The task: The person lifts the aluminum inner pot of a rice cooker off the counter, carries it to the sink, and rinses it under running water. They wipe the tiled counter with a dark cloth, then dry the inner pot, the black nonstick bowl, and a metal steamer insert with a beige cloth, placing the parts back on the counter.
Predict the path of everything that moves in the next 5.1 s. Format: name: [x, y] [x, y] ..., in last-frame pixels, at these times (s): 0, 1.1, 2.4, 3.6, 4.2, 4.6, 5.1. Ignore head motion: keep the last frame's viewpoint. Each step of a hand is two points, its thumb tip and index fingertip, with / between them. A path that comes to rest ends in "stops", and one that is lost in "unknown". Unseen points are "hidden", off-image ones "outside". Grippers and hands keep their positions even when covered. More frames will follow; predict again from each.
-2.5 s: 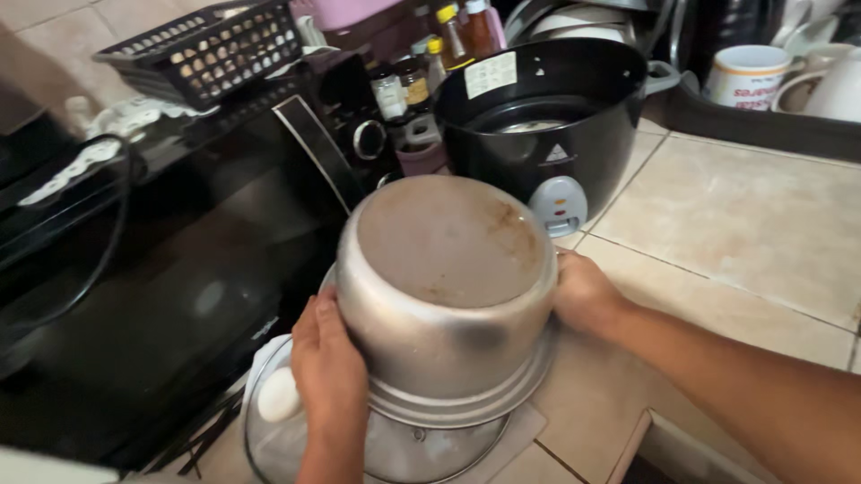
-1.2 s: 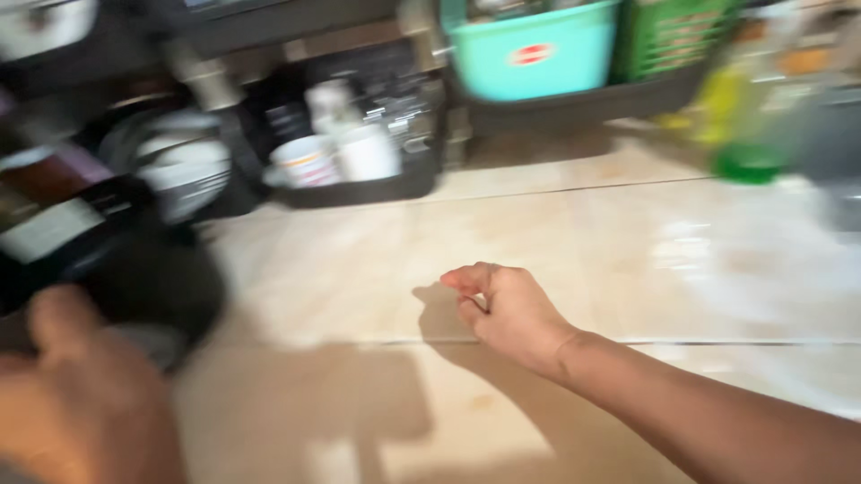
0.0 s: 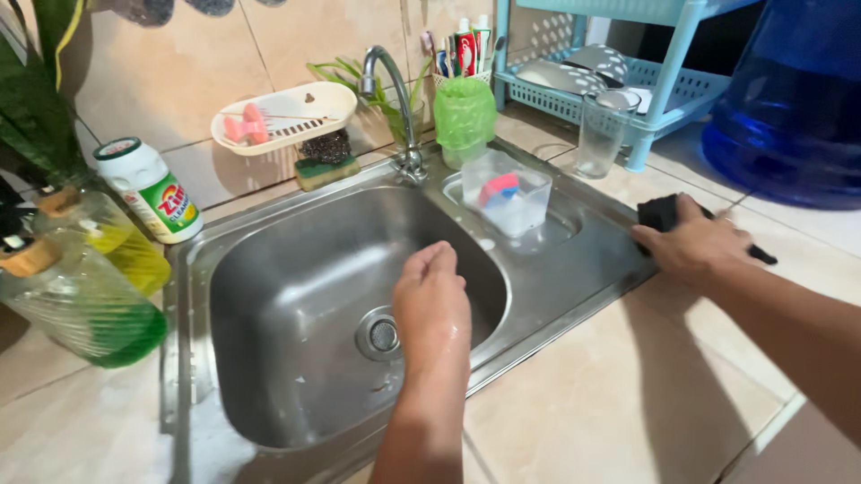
dark cloth: [673, 215] outside outside [7, 320] [186, 285] [103, 338] outside
left hand: [446, 246]/[447, 245] outside outside outside outside outside/[24, 344] outside
right hand: [635, 232]/[681, 198] outside outside outside [120, 309]/[178, 270] [340, 273]/[345, 249] outside

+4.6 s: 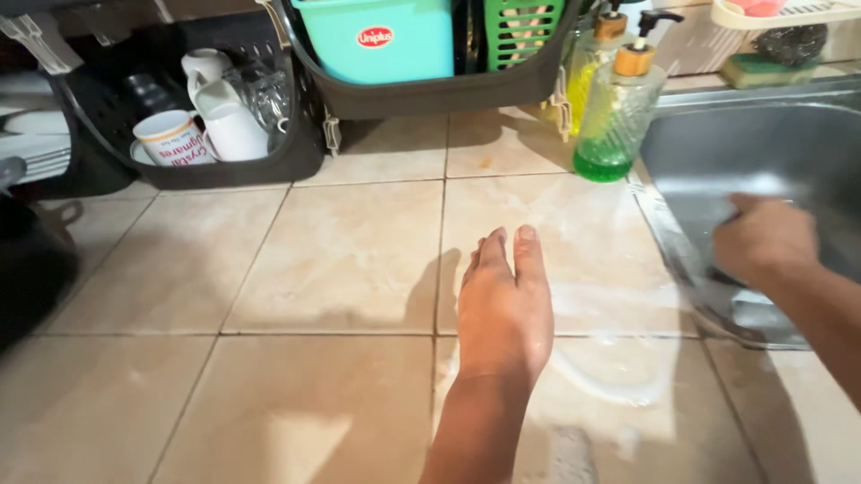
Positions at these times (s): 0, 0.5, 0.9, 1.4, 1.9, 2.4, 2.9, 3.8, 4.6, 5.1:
dark cloth: [528, 245] [450, 316] [338, 389] [639, 238] [436, 312] [284, 419] [567, 273] [692, 253] [752, 237] [850, 193]
left hand: [523, 231]/[499, 234] [326, 334]/[306, 323] [207, 382]/[203, 381] [372, 307]/[358, 305] [405, 333]/[418, 333] outside/[186, 463] [240, 421]/[206, 390] [562, 263]/[519, 237] [697, 247]/[648, 230] [841, 202]/[788, 181]
right hand: [734, 232]/[730, 203] [398, 254]/[391, 237] outside/[242, 416] [636, 289]/[647, 264] [426, 334]/[422, 294] outside/[195, 475] [540, 335]/[542, 314] [704, 312]/[695, 256] [785, 251]/[751, 242] outside/[842, 296]

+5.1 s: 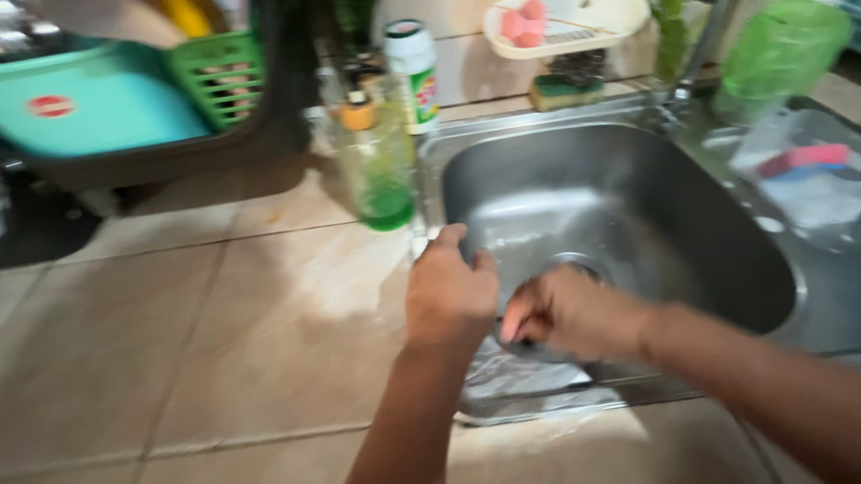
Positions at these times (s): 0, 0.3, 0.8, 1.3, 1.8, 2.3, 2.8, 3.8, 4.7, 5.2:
dark cloth: [568, 221] [621, 194] [629, 203] [595, 161] [588, 200] [606, 205] [605, 196] [603, 175] [580, 166] [566, 140]
left hand: [481, 247]/[457, 224] [568, 230]/[540, 214] [602, 183]/[573, 174] [592, 142]/[589, 144] [570, 181]/[580, 178] [597, 182]/[600, 179] [586, 165]/[602, 160] [589, 120]/[583, 133] [560, 125]/[574, 127] [592, 159]/[581, 145]
right hand: [518, 336]/[500, 336] [611, 162]/[606, 121] [598, 181]/[595, 157] [588, 120]/[591, 120] [642, 91]/[619, 87] [585, 89]/[570, 98] [560, 89]/[550, 106] [602, 155]/[602, 178] [568, 121]/[571, 126] [545, 110]/[536, 91]

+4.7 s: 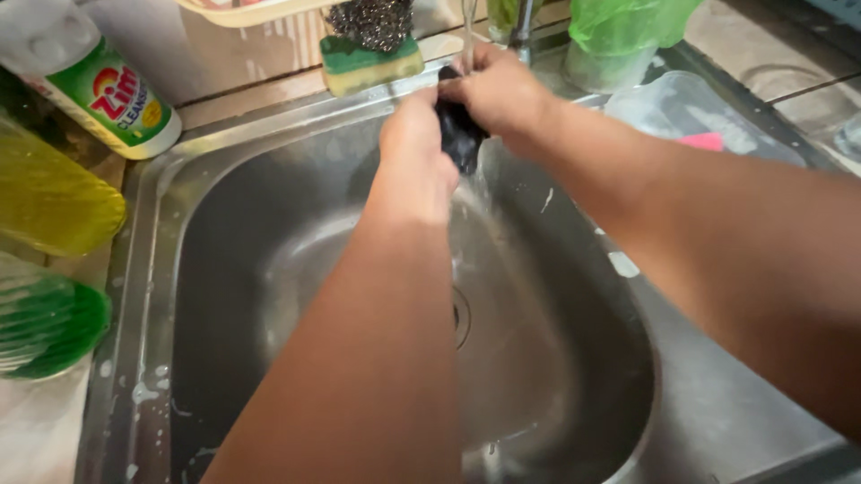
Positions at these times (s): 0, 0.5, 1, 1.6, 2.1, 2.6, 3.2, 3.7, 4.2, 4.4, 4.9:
dark cloth: [460, 124] [434, 98] [443, 110] [374, 144] outside outside outside [14, 372] outside [286, 474] [266, 391]
left hand: [431, 74]/[447, 74] [469, 118]/[456, 99] [474, 111]/[465, 129] [348, 141]/[325, 163] outside outside outside outside outside outside [376, 446]/[249, 394]
right hand: [436, 70]/[441, 75] [400, 62]/[384, 35] [398, 56]/[412, 83] [368, 69]/[363, 82] outside outside outside [10, 476]/outside outside outside [293, 371]/[274, 381]

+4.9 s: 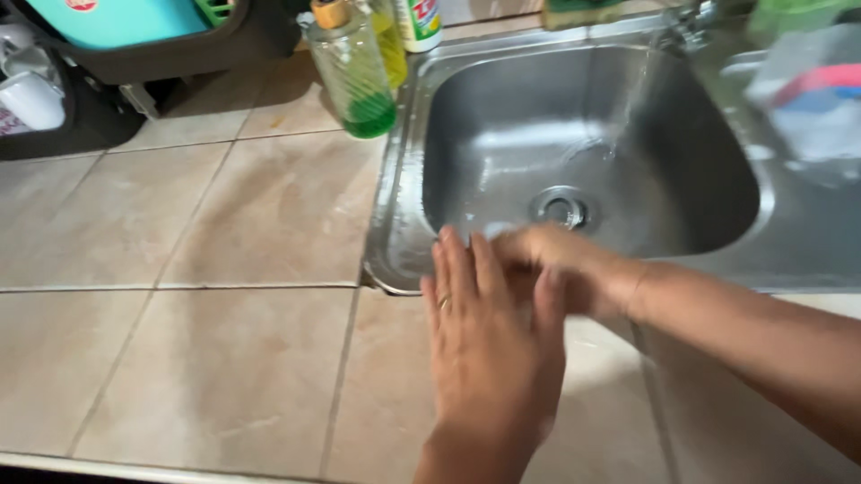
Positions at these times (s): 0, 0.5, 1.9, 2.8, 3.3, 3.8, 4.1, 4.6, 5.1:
dark cloth: [431, 252] [430, 199] [476, 124] [704, 138] [692, 83] [660, 122] [685, 113] [717, 93] [652, 73]
left hand: [553, 280]/[477, 227] [439, 220]/[394, 176] [428, 103]/[343, 66] [544, 180]/[506, 98] [648, 134]/[610, 90] [641, 92]/[647, 100] [674, 97]/[684, 91] [722, 35]/[715, 72] [603, 77]/[624, 94]
right hand: [490, 239]/[467, 251] [463, 233]/[451, 223] [472, 98]/[476, 91] [696, 122]/[686, 109] [682, 66]/[663, 64] outside [617, 291]/[597, 317] [731, 91]/[696, 113] [647, 23]/[638, 45]

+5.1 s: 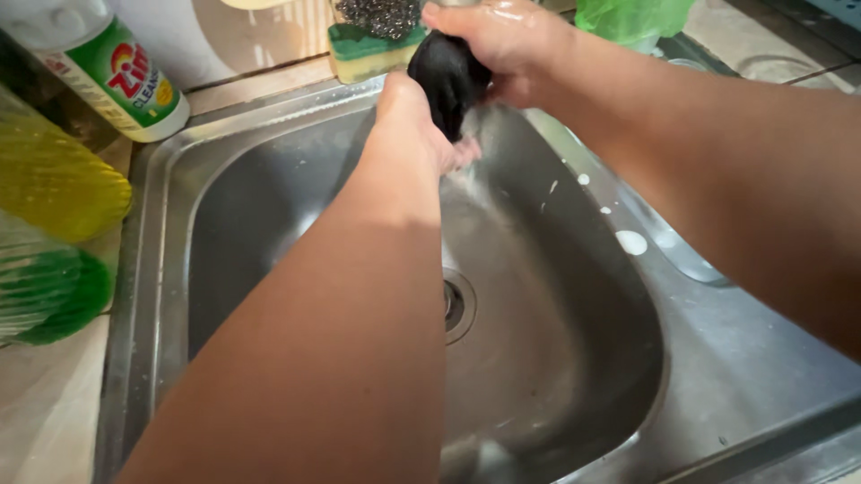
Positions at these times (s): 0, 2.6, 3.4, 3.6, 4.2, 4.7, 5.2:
dark cloth: [448, 81] [172, 94] stops
left hand: [407, 70]/[436, 83] [328, 127]/[332, 124] [341, 152]/[338, 194] [239, 219]/[247, 236] [343, 220]/[347, 228] [510, 30]/[524, 36] [338, 225]/[334, 243]
right hand: [432, 4]/[432, 28] outside/[451, 9] [428, 15]/[420, 24] [280, 150]/[277, 169] unknown

